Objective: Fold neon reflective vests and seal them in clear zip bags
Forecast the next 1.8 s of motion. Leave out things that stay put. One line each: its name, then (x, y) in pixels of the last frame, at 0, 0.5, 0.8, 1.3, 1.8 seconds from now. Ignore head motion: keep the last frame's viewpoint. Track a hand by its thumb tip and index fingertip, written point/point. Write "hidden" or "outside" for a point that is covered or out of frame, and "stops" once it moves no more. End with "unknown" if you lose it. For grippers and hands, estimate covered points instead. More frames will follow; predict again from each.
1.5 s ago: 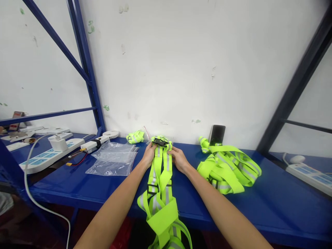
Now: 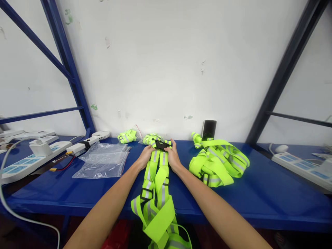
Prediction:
neon reflective strap vest: (157, 190) (157, 190) (157, 189) (158, 186) (158, 179)
left hand: (159, 149)/(160, 146) (154, 142)/(159, 141) (153, 138)/(164, 142) (156, 143)/(157, 141) (157, 146)/(153, 137)
right hand: (166, 148)/(169, 140) (165, 150)/(166, 141) (164, 148)/(167, 138) (166, 145)/(161, 143) (163, 148)/(161, 146)

